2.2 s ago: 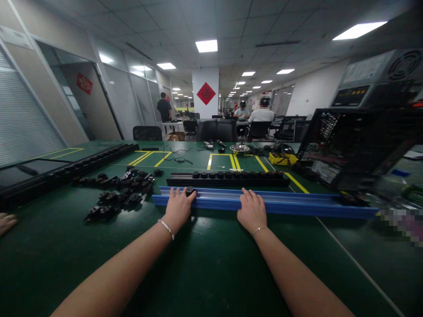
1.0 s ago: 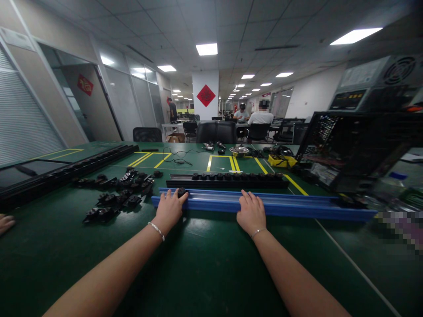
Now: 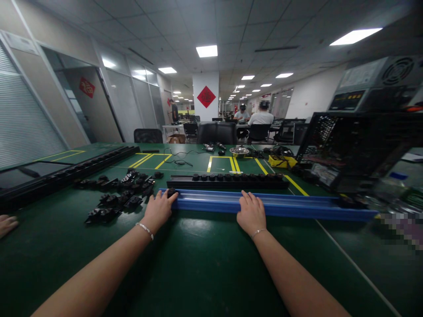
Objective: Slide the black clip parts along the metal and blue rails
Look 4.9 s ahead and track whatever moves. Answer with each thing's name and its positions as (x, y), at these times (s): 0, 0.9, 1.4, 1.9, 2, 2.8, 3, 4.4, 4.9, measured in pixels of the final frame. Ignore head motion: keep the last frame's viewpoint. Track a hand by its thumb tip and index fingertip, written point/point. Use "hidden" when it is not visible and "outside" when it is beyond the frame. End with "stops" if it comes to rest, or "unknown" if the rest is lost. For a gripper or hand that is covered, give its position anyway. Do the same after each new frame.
black plastic clip: (172, 193) (159, 192) (149, 193) (146, 194) (147, 194) hidden hidden hidden hidden
black plastic clip: (346, 203) (346, 203) (346, 203) (346, 203) (346, 203) (346, 203) (346, 203) hidden (335, 203)
left hand: (168, 209)/(178, 193) (156, 207)/(165, 193) (151, 205)/(154, 192) (147, 201)/(151, 194) (146, 202)/(152, 194) (146, 208)/(148, 202) (164, 199)/(163, 191) (220, 213)/(219, 198) (220, 213)/(219, 198)

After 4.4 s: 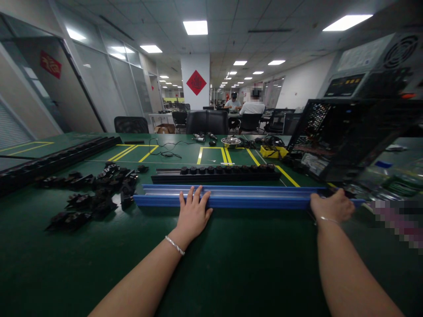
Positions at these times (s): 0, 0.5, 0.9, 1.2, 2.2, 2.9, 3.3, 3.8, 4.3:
black plastic clip: hidden (325, 193) (321, 193) (319, 193) (311, 193) (302, 192) (297, 192) (291, 192) (281, 191)

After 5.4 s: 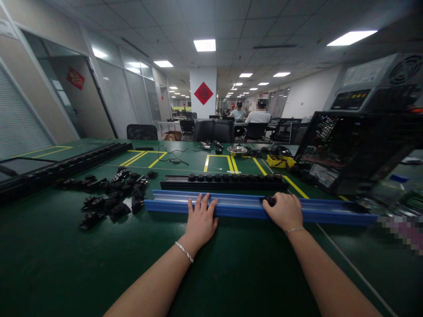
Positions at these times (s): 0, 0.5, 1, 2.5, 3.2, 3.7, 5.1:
black plastic clip: (270, 202) (264, 202) (259, 201) (244, 200) (236, 200) (230, 200) (210, 198)
right hand: (265, 200)/(273, 205) (259, 200)/(267, 204) (258, 200)/(263, 205) (248, 202)/(247, 198) (244, 207)/(238, 200) (236, 211)/(233, 199) (233, 215)/(227, 198)

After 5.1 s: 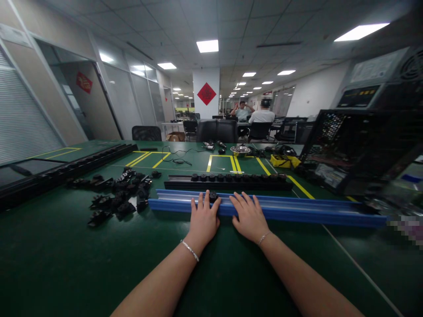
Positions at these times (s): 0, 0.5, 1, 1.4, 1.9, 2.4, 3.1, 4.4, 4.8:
black plastic clip: (213, 197) (208, 197) (204, 196) (198, 196) (184, 195) (179, 195) (170, 194) (154, 194) (145, 195)
left hand: (217, 217)/(221, 198) (212, 213)/(215, 198) (207, 213)/(211, 198) (200, 213)/(204, 197) (186, 211)/(190, 196) (180, 211)/(184, 196) (173, 210)/(176, 195) (153, 206)/(158, 194) (148, 205)/(152, 194)
right hand: (236, 215)/(230, 197) (236, 215)/(231, 203) stops

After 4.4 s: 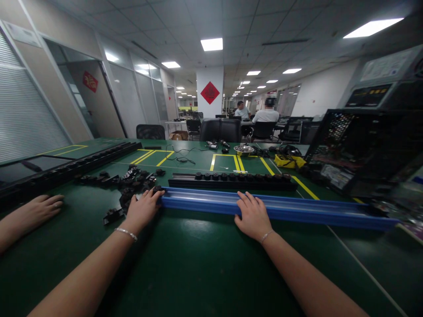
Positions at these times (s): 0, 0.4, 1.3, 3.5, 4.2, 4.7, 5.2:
black plastic clip: (377, 211) (377, 211) (377, 211) hidden (356, 207) (355, 208) (348, 209)
left hand: (157, 203)/(162, 192) (153, 202)/(157, 192) (136, 201)/(136, 193) unknown
right hand: (238, 214)/(236, 205) (238, 214)/(236, 204) (238, 214)/(236, 204) (347, 207)/(364, 207) (344, 206)/(358, 208) (347, 206)/(358, 208) (343, 204)/(348, 205)

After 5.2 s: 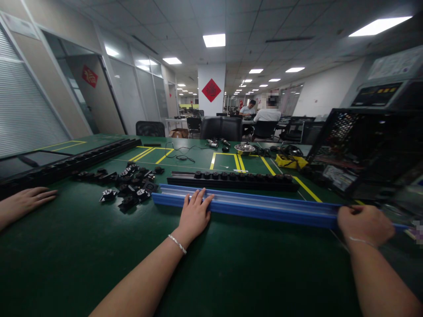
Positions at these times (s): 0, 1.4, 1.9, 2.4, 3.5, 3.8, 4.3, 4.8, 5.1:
black plastic clip: (352, 211) (325, 208) (319, 207) (309, 207) (296, 205) (282, 203) (269, 202) (260, 200) (260, 200)
right hand: (346, 207)/(352, 208) (340, 205)/(338, 204) (335, 204)/(329, 204) (324, 202)/(320, 203) (306, 202)/(302, 201) (293, 201)/(288, 199) (280, 202)/(274, 200) (269, 202)/(264, 200) (270, 202)/(264, 200)

